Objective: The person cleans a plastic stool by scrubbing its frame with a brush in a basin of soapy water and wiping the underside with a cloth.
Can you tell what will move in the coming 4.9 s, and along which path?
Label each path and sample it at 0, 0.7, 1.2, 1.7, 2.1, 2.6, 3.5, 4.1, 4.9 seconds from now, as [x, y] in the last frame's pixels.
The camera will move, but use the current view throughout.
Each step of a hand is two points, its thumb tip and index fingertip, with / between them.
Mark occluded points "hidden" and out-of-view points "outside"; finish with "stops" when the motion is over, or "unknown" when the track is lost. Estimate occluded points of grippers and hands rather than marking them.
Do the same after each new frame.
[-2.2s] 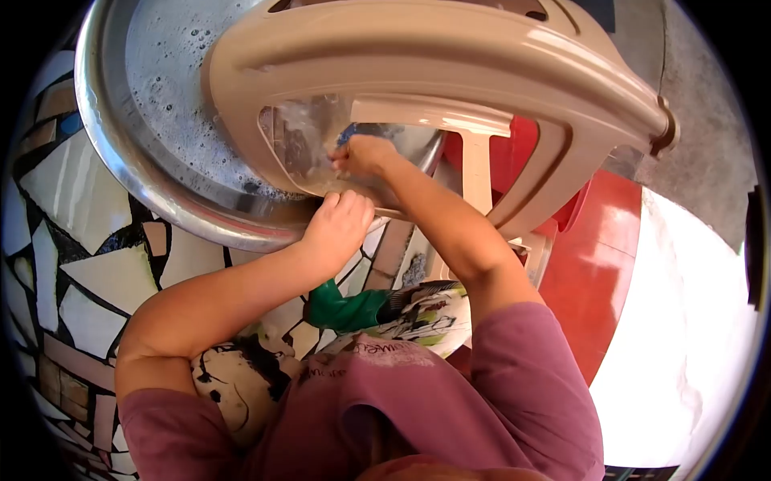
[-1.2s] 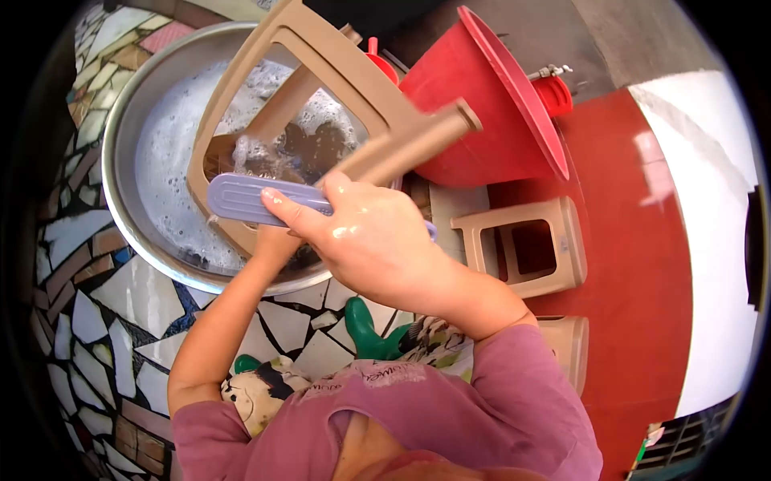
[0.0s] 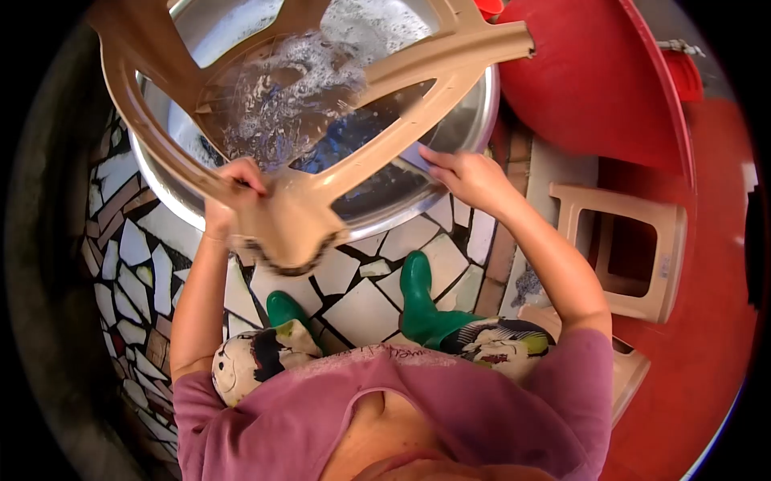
tan plastic stool: [289, 114] [283, 174] [295, 180] [303, 193] [306, 193] [307, 193] [368, 100] [403, 92] [423, 92]
lavender scrub brush: [424, 159] [283, 179] [282, 182] hidden hidden hidden hidden hidden [390, 146]
left hand: [262, 192]/[255, 192] [238, 205]/[234, 223] [251, 214]/[241, 226] [251, 216]/[244, 226] [251, 210]/[242, 225] [249, 212]/[245, 224] [230, 96]/[260, 156] [319, 197]/[313, 187] [364, 208]/[346, 200]
right hand: [436, 173]/[426, 153] [290, 181]/[295, 181] [287, 184]/[294, 184] [312, 181]/[318, 179] [332, 172]/[341, 170] [303, 188]/[302, 187] [393, 128]/[396, 128] [397, 167]/[406, 168] [391, 152]/[402, 150]

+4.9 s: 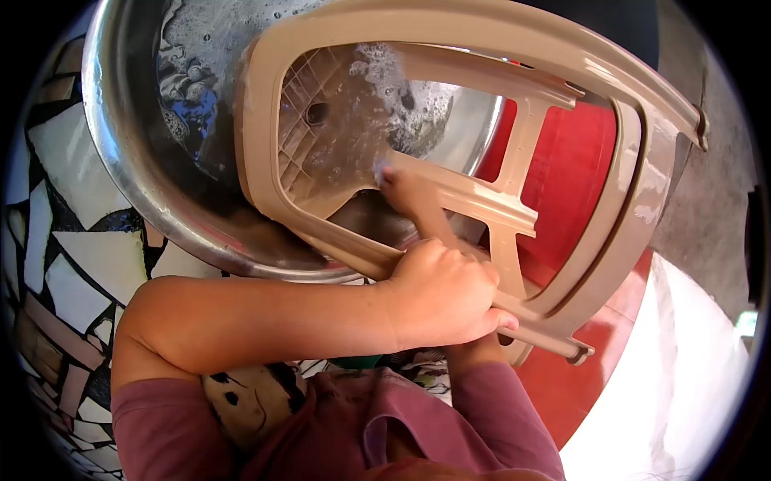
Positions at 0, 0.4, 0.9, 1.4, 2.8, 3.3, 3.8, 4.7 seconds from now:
tan plastic stool: [464, 162] [467, 165] [462, 159] [460, 153] [465, 101] [437, 41] outside outside
lavender scrub brush: [383, 171] [406, 159] hidden hidden hidden [476, 293] [419, 259] hidden
blue cloth: hidden hidden hidden hidden hidden [393, 108] [393, 108] [388, 70]
left hand: [505, 327]/[459, 294] [509, 333]/[461, 301] [520, 330]/[460, 288] [503, 326]/[447, 285] [540, 184]/[461, 155] outside [254, 129]/[247, 114] [374, 106]/[371, 64]
right hand: [385, 179]/[389, 178] [408, 172]/[412, 172] [374, 136]/[378, 138] [387, 117]/[392, 120] [335, 110]/[347, 84] [442, 280]/[442, 252] [398, 257]/[410, 246] [375, 96]/[387, 74]

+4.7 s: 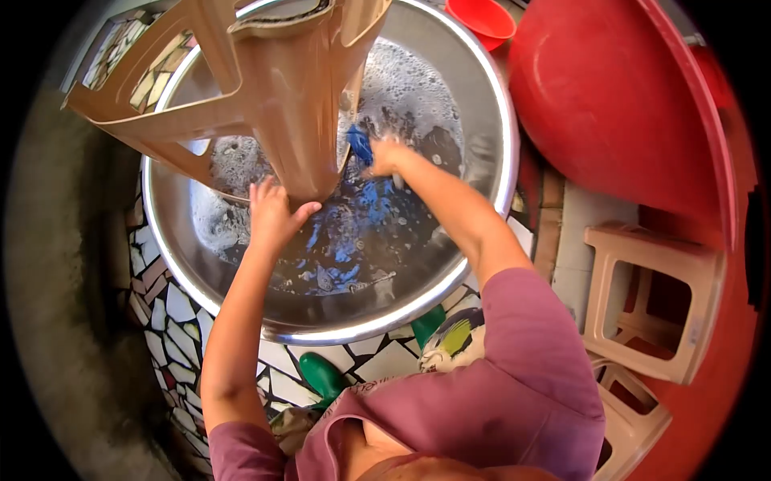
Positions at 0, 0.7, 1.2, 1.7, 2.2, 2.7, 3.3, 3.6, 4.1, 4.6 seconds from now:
tan plastic stool: [259, 96] [319, 132] [335, 185] [341, 197] [334, 217] [335, 222] [339, 216] [336, 220] [335, 217] [342, 202]
blue cloth: [359, 144] [420, 201] [369, 149] [323, 235] [335, 230] [341, 230] [310, 244] [326, 229] [328, 227] [311, 221]
left hand: [316, 206]/[293, 183] [344, 240]/[319, 234] [377, 282]/[347, 273] [371, 284]/[346, 281] [380, 290]/[346, 288] [374, 293]/[350, 289] [374, 285]/[352, 282] [375, 291]/[354, 288] [367, 293]/[350, 287] [376, 290]/[358, 283]
right hand: [367, 170]/[371, 142] [398, 175]/[396, 162] [363, 125]/[349, 116] [307, 262]/[293, 260] [321, 280]/[312, 282] [330, 281]/[323, 284] [305, 263]/[285, 273] [289, 275]/[276, 280] [289, 277]/[278, 281] [289, 267]/[276, 276]

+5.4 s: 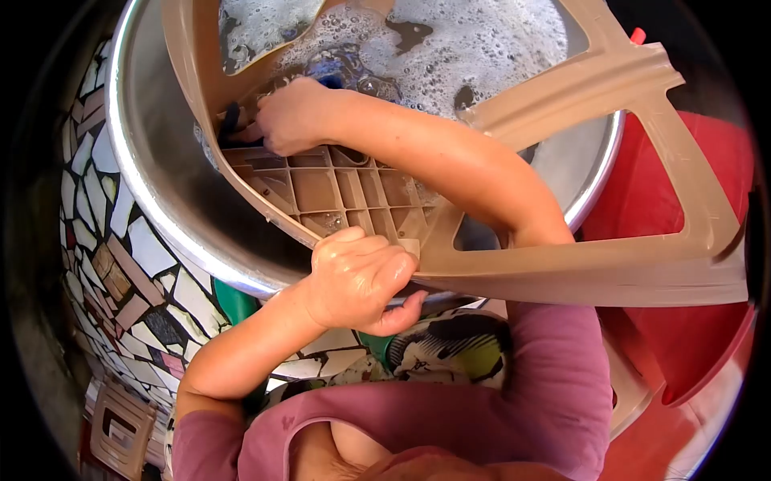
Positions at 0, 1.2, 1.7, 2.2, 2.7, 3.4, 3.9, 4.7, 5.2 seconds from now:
tan plastic stool: [440, 144] [463, 129] [473, 148] [485, 141] [472, 145] [461, 152] [462, 152] [465, 158] [471, 154]
blue cloth: [319, 87] [371, 140] [360, 126] [356, 140] [388, 140] [400, 152] [403, 149] [406, 145] [452, 140]
left hand: [409, 288]/[401, 274] [417, 277]/[406, 267] [423, 283]/[411, 272] [426, 282]/[419, 270] [427, 282]/[419, 267] [425, 281]/[417, 270] [423, 277]/[416, 269] stops
right hand: [275, 140]/[249, 144] [317, 166]/[290, 170] [392, 134]/[367, 133] [333, 165]/[310, 138] [336, 163]/[306, 142] [394, 205]/[364, 199] [379, 208]/[363, 202] [386, 170]/[378, 165] [478, 109]/[465, 107]

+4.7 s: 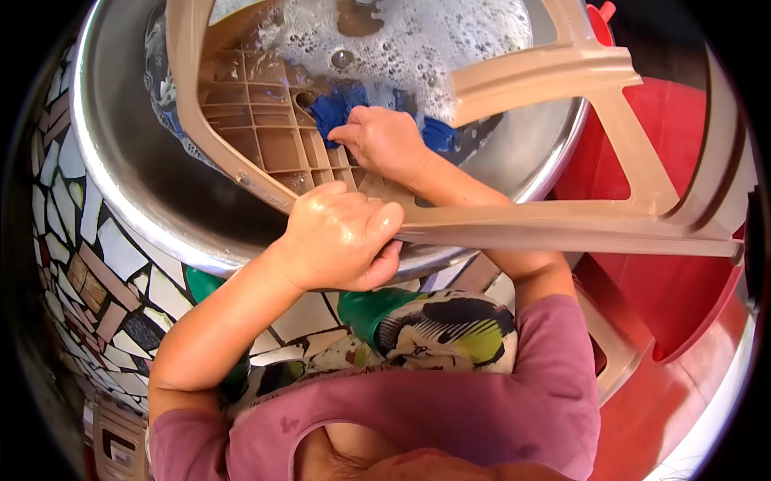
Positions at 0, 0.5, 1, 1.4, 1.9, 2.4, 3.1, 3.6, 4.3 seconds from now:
tan plastic stool: [428, 114] [433, 109] [438, 106] [441, 107] [429, 111] [418, 129] [413, 143] [408, 147] [407, 154]
blue cloth: [367, 112] [414, 103] [390, 118] [395, 129] [387, 137] [390, 132] [385, 131] [378, 138] [371, 142]
left hand: [388, 238]/[381, 226] [392, 240]/[385, 225] [390, 236]/[381, 230] [387, 233]/[377, 229] [384, 263]/[398, 206] [381, 248]/[394, 216] [371, 257]/[381, 224] [367, 260]/[377, 221] [358, 258]/[363, 222]
right hand: [348, 138]/[340, 134] [440, 70]/[426, 70] [381, 162]/[352, 144] [367, 171]/[346, 165] [383, 188]/[357, 181] [377, 190]/[373, 192] [367, 184]/[354, 177] [369, 190]/[348, 191] [356, 206]/[338, 209]

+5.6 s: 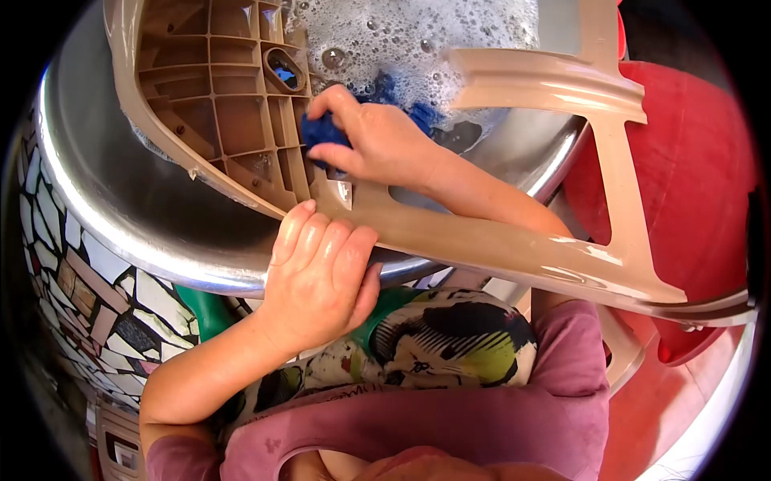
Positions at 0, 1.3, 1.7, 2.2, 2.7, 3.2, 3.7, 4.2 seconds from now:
tan plastic stool: [404, 132] [397, 131] [399, 132] [401, 137] [405, 141] [403, 148] [401, 155] [414, 159]
blue cloth: [355, 117] [368, 123] [365, 123] [346, 119] [367, 116] [348, 126] [355, 139] [372, 144]
right hand: [317, 155]/[320, 113] [333, 196]/[310, 197] [331, 211]/[305, 210] [251, 147]/[233, 129] [284, 186]/[248, 172] [277, 177]/[250, 182] [282, 189]/[268, 182] [336, 212]/[311, 212]

